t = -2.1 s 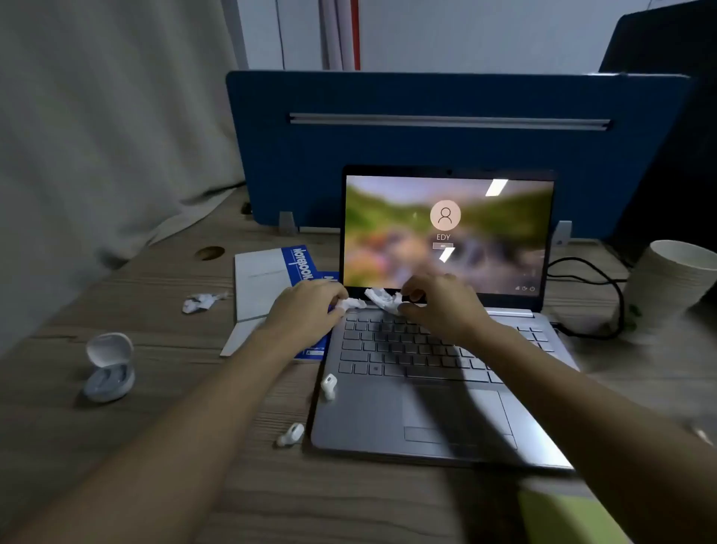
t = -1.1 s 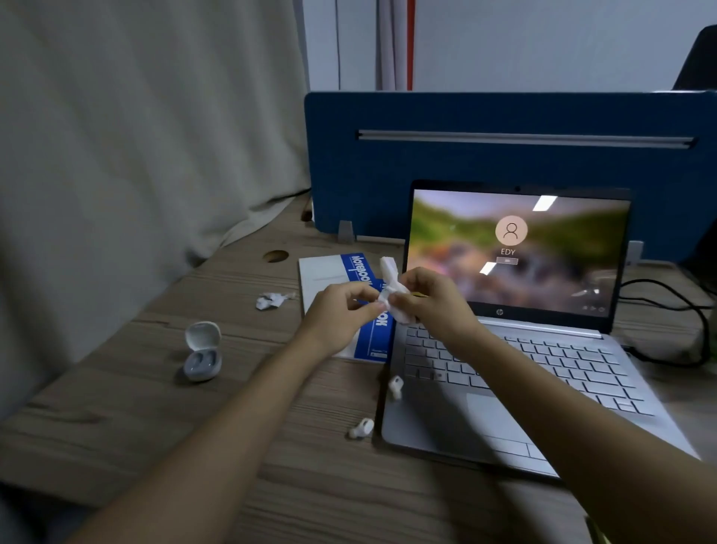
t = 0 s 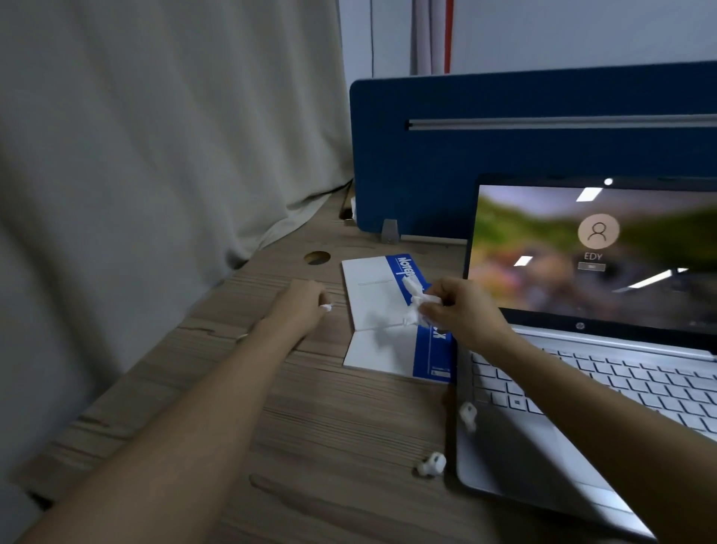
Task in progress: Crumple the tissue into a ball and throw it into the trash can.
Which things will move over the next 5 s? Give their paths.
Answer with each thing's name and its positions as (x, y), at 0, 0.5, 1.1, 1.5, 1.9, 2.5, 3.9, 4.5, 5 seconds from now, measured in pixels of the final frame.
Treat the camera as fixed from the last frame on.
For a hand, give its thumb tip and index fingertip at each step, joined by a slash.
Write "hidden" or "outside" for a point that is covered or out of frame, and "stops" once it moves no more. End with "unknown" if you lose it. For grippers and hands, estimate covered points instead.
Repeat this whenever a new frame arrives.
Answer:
crumpled white tissue: (417, 298) (423, 296) (470, 300) (583, 324) outside outside outside outside outside
crumpled white tissue: (325, 307) (419, 312) hidden hidden hidden hidden hidden hidden hidden
left hand: (329, 305)/(325, 307) (425, 309)/(424, 290) (493, 328)/(477, 319) (623, 370)/(595, 345) outside outside outside unknown
right hand: (420, 304)/(424, 304) (437, 299)/(430, 303) (497, 315)/(498, 327) (606, 344)/(613, 355) outside outside outside unknown

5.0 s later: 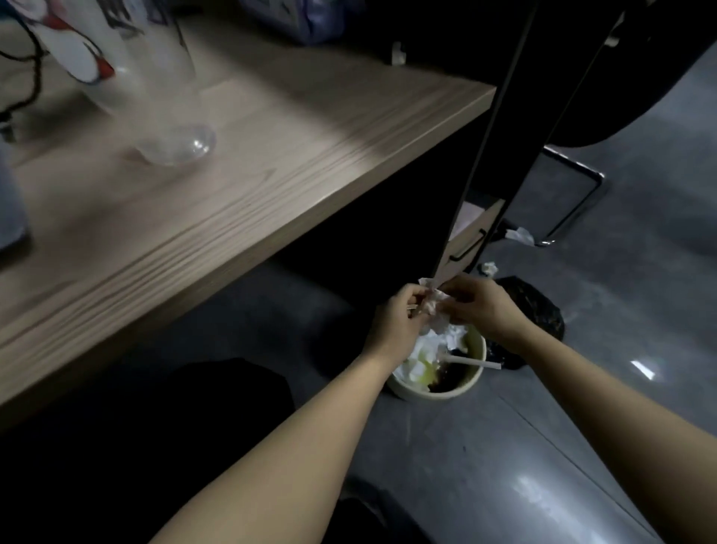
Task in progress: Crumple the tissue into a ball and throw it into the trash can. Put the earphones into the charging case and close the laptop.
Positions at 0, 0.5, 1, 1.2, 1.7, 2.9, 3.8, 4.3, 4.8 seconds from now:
crumpled white tissue: (432, 305) (436, 334) (432, 338) (432, 338) (432, 338) hidden hidden hidden hidden
left hand: (428, 309)/(431, 294) (422, 339)/(425, 312) (401, 316)/(405, 301) (402, 293)/(402, 273) (382, 200)/(380, 169) outside outside outside outside
right hand: (439, 302)/(438, 296) (462, 328)/(452, 316) (439, 306)/(431, 300) (420, 282)/(415, 275) (400, 172)/(399, 165) outside outside outside outside

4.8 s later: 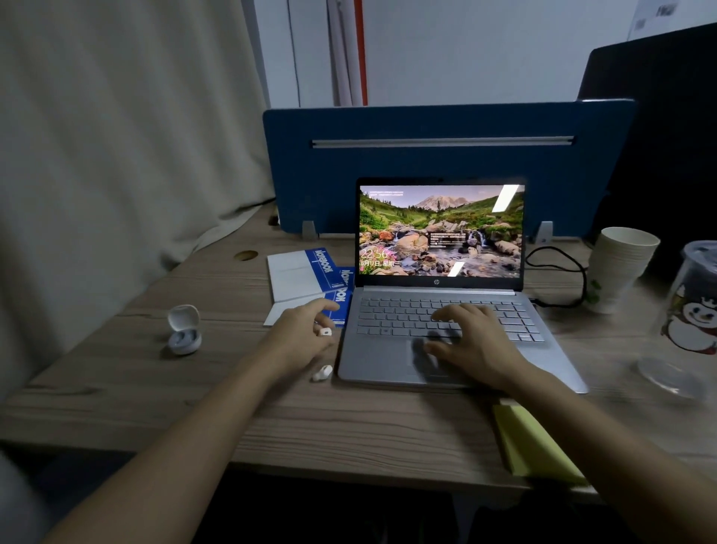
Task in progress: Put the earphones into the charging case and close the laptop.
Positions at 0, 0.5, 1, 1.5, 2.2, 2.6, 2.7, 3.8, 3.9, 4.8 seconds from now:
white earbud: (325, 331) (236, 324) (184, 328) (187, 330) (191, 334) (191, 334) (191, 334) (191, 334) (191, 334) hidden
white earbud: (323, 374) (323, 374) (323, 374) (323, 374) (325, 371) (324, 372) (319, 369) (179, 331) (173, 327) hidden
left hand: (330, 338)/(340, 307) (246, 332)/(244, 306) (197, 331)/(185, 320) (206, 328)/(193, 321) (325, 375)/(320, 357) (324, 378)/(332, 364) (319, 374)/(325, 364) (183, 333)/(175, 331) (175, 333)/(166, 326) (208, 320)/(209, 303)
right hand: (425, 341)/(432, 313) (315, 347)/(317, 336) (276, 345)/(276, 341) (292, 343)/(294, 337) (341, 336)/(339, 332) (352, 339)/(350, 333) (352, 340)/(349, 334) (280, 340)/(281, 333) (279, 340)/(280, 333) (299, 328)/(300, 323)

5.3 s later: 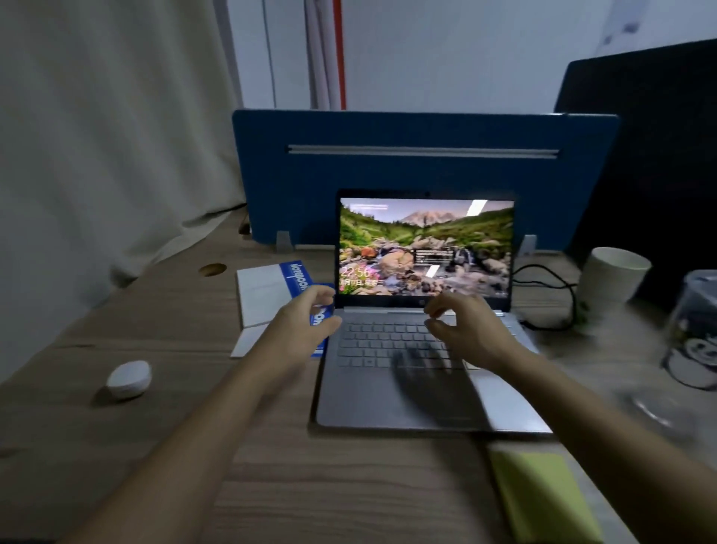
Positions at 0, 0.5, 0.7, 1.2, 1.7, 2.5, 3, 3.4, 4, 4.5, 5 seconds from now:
silver HP laptop: (426, 314) (426, 314) (426, 314) (426, 314) (429, 319) (437, 363) (433, 364) (432, 365) (432, 356) (428, 323) (423, 302)
left hand: (339, 316)/(337, 294) (355, 280)/(347, 256) (347, 275)/(339, 252) (346, 270)/(335, 249) (327, 254)/(326, 239) (302, 301)/(322, 312) (333, 368)/(332, 363) (346, 405)/(326, 358) (352, 409)/(332, 342) (361, 366)/(339, 319) (359, 338)/(339, 299)
right hand: (427, 320)/(425, 311) (458, 240)/(458, 225) (457, 210)/(457, 193) (455, 199)/(454, 182) (464, 185)/(460, 188) (503, 327)/(500, 328) (492, 409)/(493, 403) (488, 429)/(488, 410) (485, 414)/(480, 384) (475, 365)/(473, 356) (462, 339)/(463, 329)

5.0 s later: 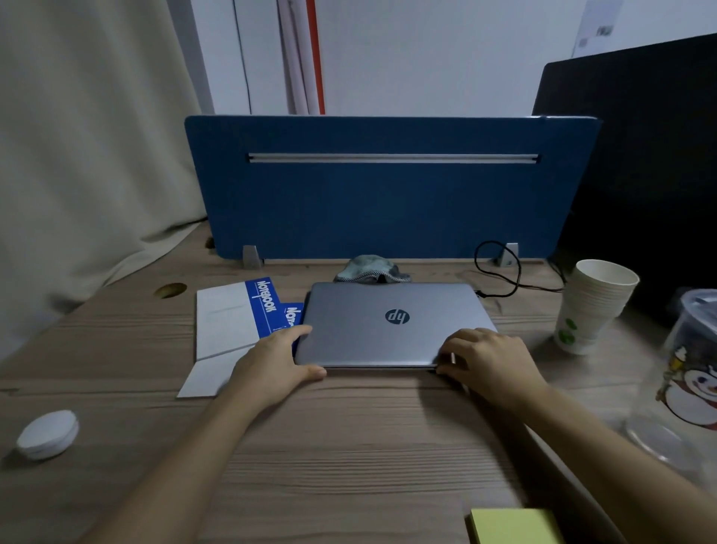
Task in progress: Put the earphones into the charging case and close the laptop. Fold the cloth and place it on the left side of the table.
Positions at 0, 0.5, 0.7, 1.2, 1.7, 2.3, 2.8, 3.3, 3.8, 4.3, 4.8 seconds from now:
grey-green cloth: (371, 269) (371, 269) (371, 269) (365, 272) (366, 265) (357, 269) (359, 308) (399, 348) (396, 342) (319, 338) (142, 335)
left hand: (327, 368)/(306, 323) (332, 350)/(314, 309) (325, 307)/(318, 292) (340, 274)/(337, 259) (345, 254)/(349, 245) (351, 202)/(344, 202) (318, 248)/(307, 255) (406, 319)/(407, 323) (373, 333)/(359, 311) (284, 328)/(283, 326) (89, 342)/(94, 334)
right hand: (439, 365)/(441, 354) (426, 342)/(429, 336) (412, 294)/(418, 291) (374, 273)/(383, 263) (378, 245)/(380, 245) (369, 272)/(371, 264) (399, 311)/(409, 321) (430, 279)/(405, 322) (414, 327)/(414, 323) (341, 324)/(339, 330) (162, 319)/(183, 302)

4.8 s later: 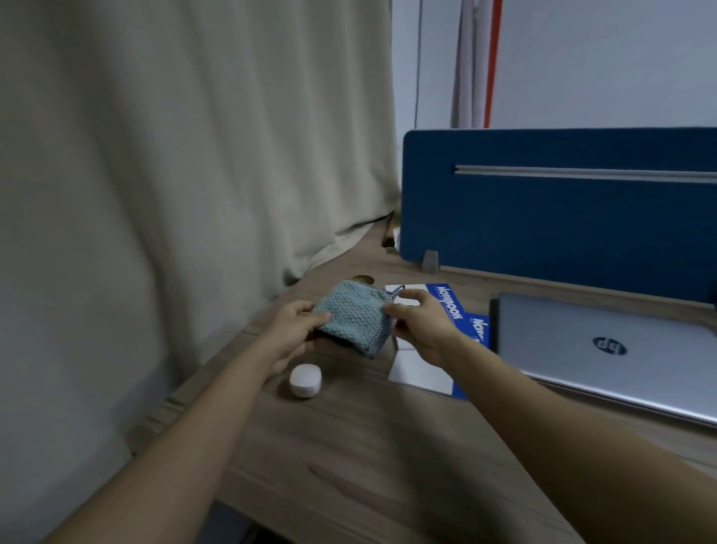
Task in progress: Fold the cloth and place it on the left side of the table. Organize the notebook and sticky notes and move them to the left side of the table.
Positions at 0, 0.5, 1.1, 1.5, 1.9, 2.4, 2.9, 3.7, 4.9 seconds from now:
silver HP laptop: (605, 353) (605, 353) (605, 353) (605, 353) (605, 353) (605, 353) (612, 354) (609, 325) (613, 333)
grey-green cloth: (356, 316) (302, 333) (296, 332) stops
white and blue notebook: (431, 303) (431, 303) (428, 314) (432, 328) (437, 353) (440, 352) (440, 352) (440, 352) (448, 376)
white and blue notebook: (431, 368) (431, 368) (431, 368) (431, 368) (431, 368) (431, 368) (431, 368) (431, 368) (443, 380)
left hand: (330, 315)/(331, 309) (278, 327)/(273, 326) (409, 310)/(391, 296) (397, 324)/(392, 314) (406, 342)/(400, 328) (480, 354)/(474, 329) (535, 377)/(507, 322) (529, 343)/(508, 296) (415, 355)/(403, 337)
right hand: (383, 308)/(393, 295) (378, 307)/(378, 301) (461, 289)/(457, 293) (463, 300)/(458, 312) (470, 319)/(467, 336) (604, 366)/(600, 356) (707, 421)/outside (700, 386)/(686, 369) (504, 371)/(501, 379)

